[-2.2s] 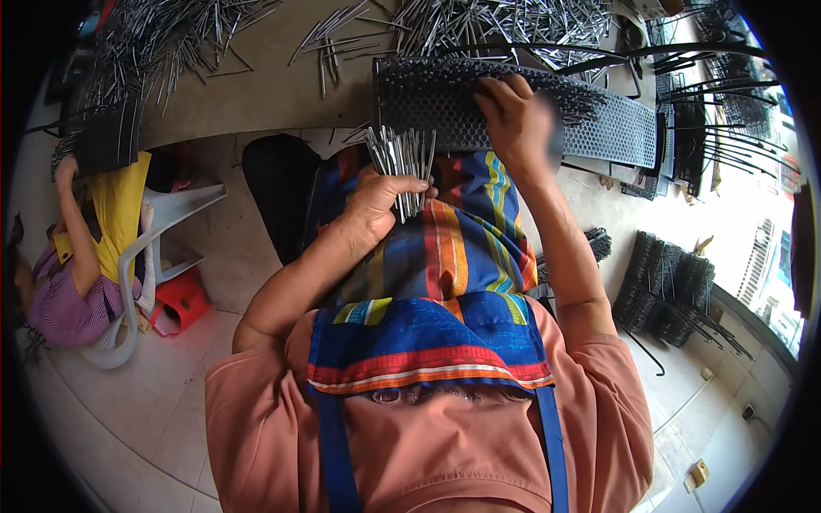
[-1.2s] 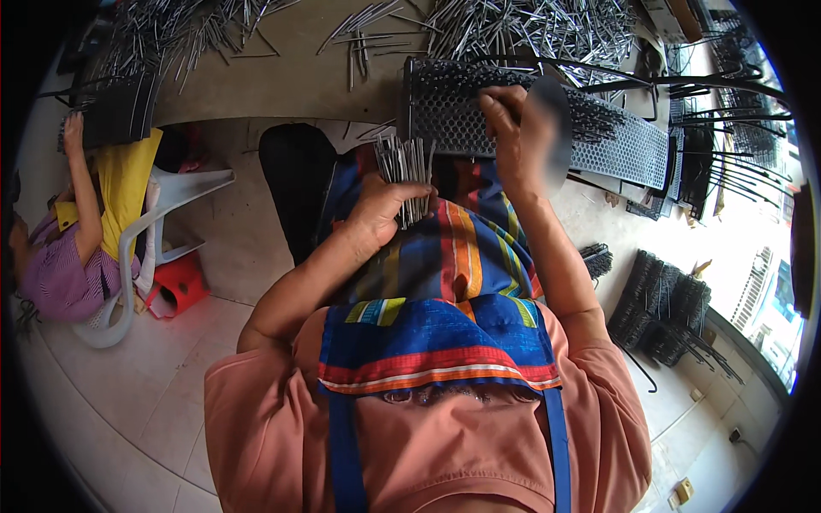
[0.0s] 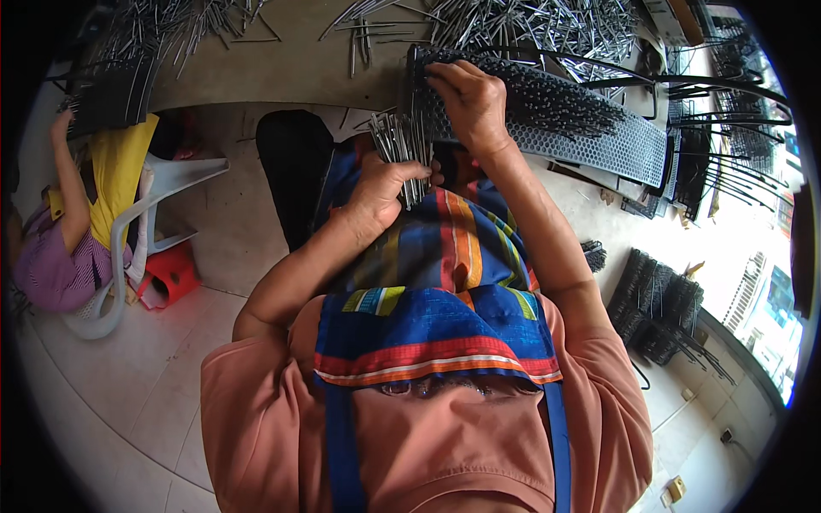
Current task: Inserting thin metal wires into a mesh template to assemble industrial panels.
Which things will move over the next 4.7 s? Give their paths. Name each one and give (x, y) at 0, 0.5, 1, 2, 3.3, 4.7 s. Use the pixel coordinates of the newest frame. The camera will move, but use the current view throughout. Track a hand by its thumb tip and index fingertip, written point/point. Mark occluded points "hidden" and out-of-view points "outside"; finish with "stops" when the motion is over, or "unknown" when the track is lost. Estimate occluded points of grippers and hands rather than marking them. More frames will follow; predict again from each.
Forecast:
right hand: (437, 79)/(435, 67) (447, 133)/(450, 139) (445, 128)/(447, 130) (451, 80)/(453, 73) (476, 85)/(478, 77) (484, 92)/(491, 83)

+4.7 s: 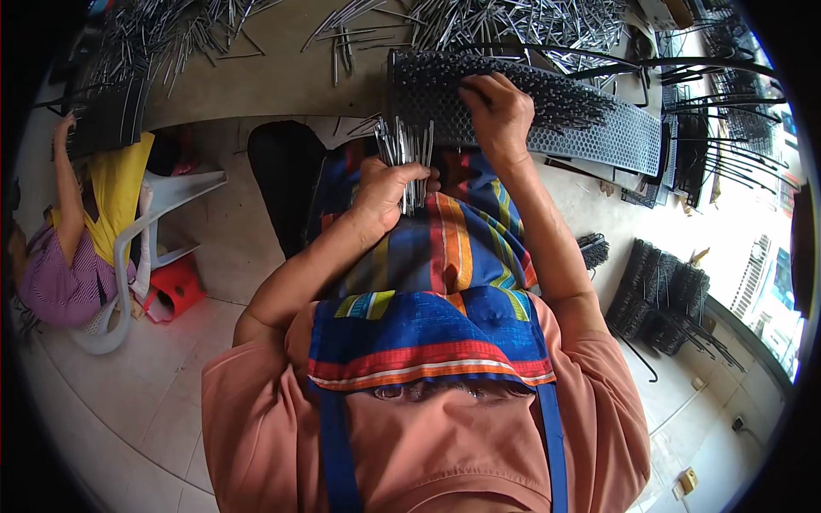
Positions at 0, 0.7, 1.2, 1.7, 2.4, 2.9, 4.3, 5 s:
right hand: (466, 91)/(472, 82) (505, 89)/(508, 85) (492, 87)/(494, 80) (489, 89)/(494, 83) (441, 144)/(441, 146) (440, 83)/(440, 76) (433, 118)/(435, 113) (457, 88)/(459, 81)

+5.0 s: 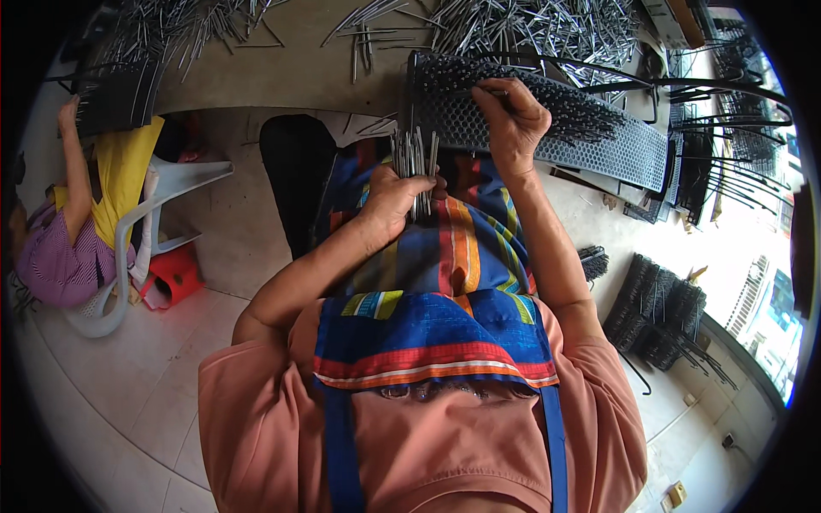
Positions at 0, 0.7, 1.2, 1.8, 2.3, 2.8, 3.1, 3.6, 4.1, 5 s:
bundle of thin metal wires: (416, 164) (414, 158) (423, 159) (378, 147) (380, 135) (385, 85) (386, 109) (456, 159) (460, 162) (438, 162)
perforated mesh template: (544, 119) (544, 119) (544, 119) (544, 119) (551, 122) (562, 113) (556, 117) (548, 114) stops
left hand: (433, 182)/(437, 168) (441, 173)/(442, 162) (442, 178)/(445, 168) (406, 154)/(406, 144) (405, 138)/(403, 129) (406, 92)/(406, 87) (408, 112)/(406, 108) (472, 178)/(478, 163) (474, 186)/(480, 175) (454, 186)/(462, 171)
right hand: (477, 94)/(480, 88) (451, 136)/(456, 136) (494, 98)/(495, 92) (471, 97)/(472, 87) (515, 160)/(521, 159) (534, 145)/(538, 156) (537, 148)/(542, 158) (487, 152)/(486, 153) (493, 152)/(493, 159) (532, 97)/(533, 90)

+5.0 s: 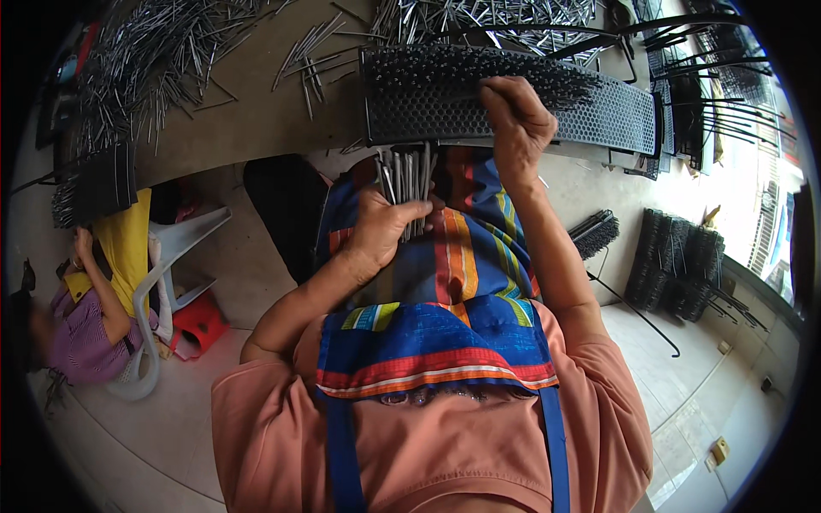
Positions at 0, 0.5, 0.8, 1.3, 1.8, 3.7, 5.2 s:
bundle of thin metal wires: (407, 183) (406, 159) (402, 158) (416, 171) (410, 160) (408, 163) (376, 179)
left hand: (428, 205)/(433, 186) (426, 174)/(427, 165) (426, 173)/(428, 163) (436, 190)/(441, 168) (430, 174)/(432, 160) (428, 175)/(430, 165) (398, 193)/(398, 177)
right hand: (486, 94)/(485, 86) (450, 82)/(449, 70) (441, 86)/(439, 74) (445, 146)/(445, 149) (481, 84)/(481, 76) (486, 89)/(487, 82) (394, 94)/(393, 84)

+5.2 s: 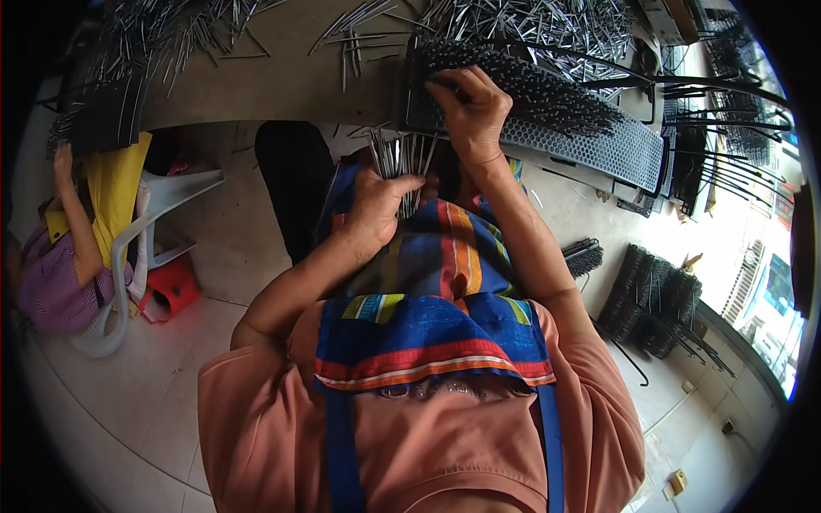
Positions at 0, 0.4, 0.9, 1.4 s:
bundle of thin metal wires: (402, 163) (400, 148) (407, 145) (405, 155)
left hand: (421, 181)/(424, 166) (420, 164)/(422, 148) (429, 160)/(434, 143) (425, 166)/(429, 154)
right hand: (441, 85)/(443, 75) (444, 73)/(446, 68) (433, 122)/(435, 124) (474, 74)/(478, 69)

